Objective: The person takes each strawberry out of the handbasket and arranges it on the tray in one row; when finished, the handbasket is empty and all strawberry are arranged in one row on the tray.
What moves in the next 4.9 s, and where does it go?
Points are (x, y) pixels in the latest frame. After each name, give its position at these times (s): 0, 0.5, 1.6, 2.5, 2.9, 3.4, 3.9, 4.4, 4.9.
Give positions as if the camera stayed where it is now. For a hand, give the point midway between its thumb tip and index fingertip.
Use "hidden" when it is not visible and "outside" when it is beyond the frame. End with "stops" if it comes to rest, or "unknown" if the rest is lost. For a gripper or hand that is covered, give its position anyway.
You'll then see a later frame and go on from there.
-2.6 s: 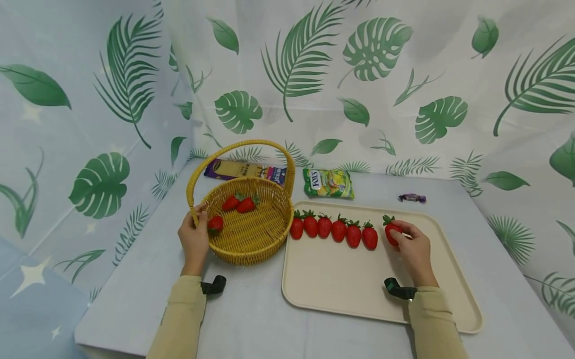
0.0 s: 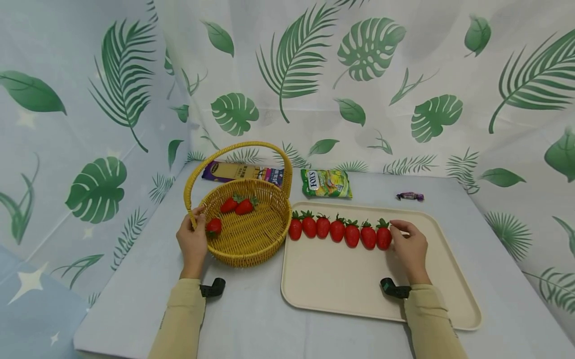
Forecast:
right hand: (401, 223) (378, 223) (320, 209) (257, 218) (244, 215) (237, 212) (234, 214) (227, 225) (220, 234)

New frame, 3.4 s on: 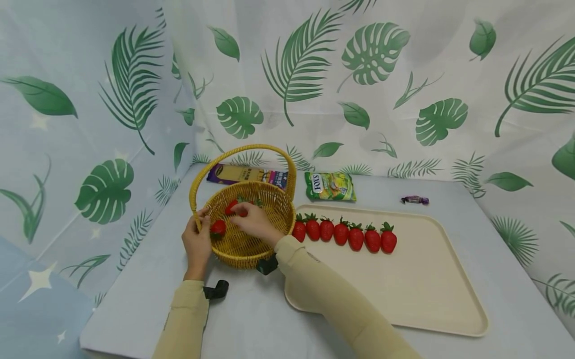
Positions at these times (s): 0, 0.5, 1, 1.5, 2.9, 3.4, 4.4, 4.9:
red strawberry: (218, 228) (218, 228) (218, 228) (216, 236) (243, 229) (271, 226) (338, 223) (370, 224)
right hand: (241, 214) (238, 216) (231, 227) (224, 235) (248, 230) (278, 226) (343, 224) (375, 224)

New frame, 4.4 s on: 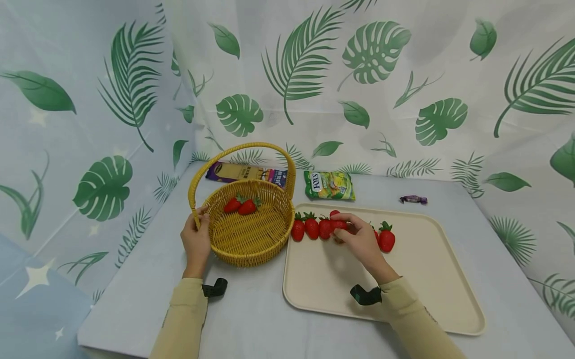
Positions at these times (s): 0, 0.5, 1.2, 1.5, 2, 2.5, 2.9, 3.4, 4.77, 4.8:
red strawberry: (338, 221) (369, 223) (393, 227) (399, 228) (408, 230) (403, 236) (401, 236) (404, 237) (410, 243) (410, 242)
right hand: (342, 223) (374, 223) (399, 225) (403, 225) (414, 226) (414, 232) (415, 232) (417, 233) (428, 237) (429, 238)

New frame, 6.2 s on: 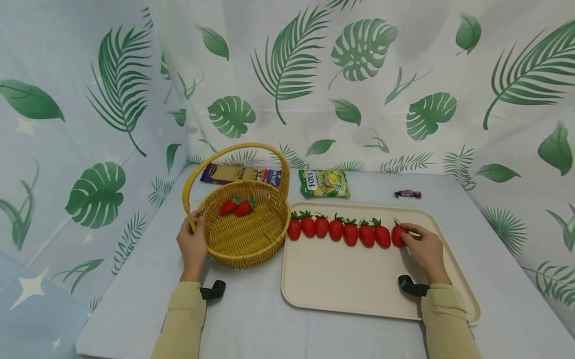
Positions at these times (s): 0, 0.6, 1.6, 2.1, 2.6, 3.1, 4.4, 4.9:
right hand: (411, 228) (407, 228) (415, 222) (361, 221) (308, 211) (282, 198) (258, 202) (257, 194)

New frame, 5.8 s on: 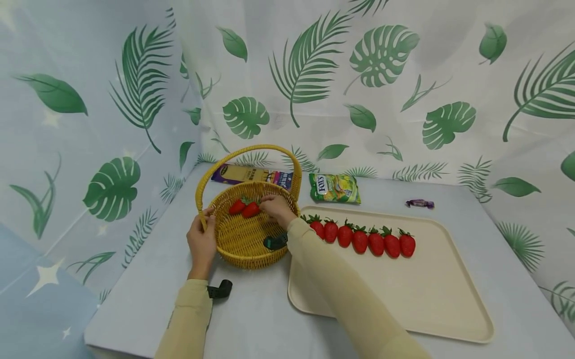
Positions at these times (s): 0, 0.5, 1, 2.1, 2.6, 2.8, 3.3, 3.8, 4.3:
red strawberry: (252, 210) (251, 211) (249, 217) (251, 208) (280, 213) (288, 215) (313, 220) (351, 222) (392, 225)
right hand: (269, 202) (262, 204) (255, 215) (255, 209) (283, 213) (291, 215) (318, 219) (355, 219) (397, 217)

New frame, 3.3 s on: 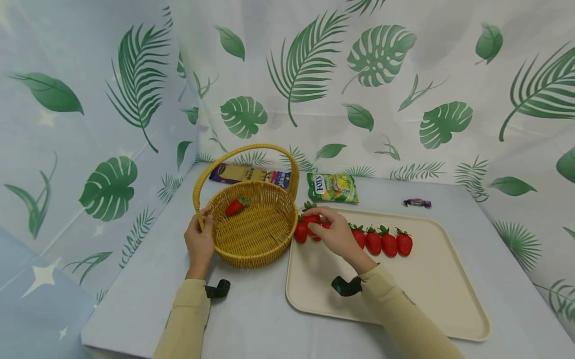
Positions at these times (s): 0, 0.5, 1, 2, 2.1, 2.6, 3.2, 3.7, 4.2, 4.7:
red strawberry: (311, 219) (348, 221) (389, 224) (431, 235) (433, 236) (428, 242) (419, 245) stops
right hand: (316, 218) (353, 218) (394, 217) (441, 227) (442, 228) (436, 234) (432, 239) (436, 238) (430, 224) (376, 217)

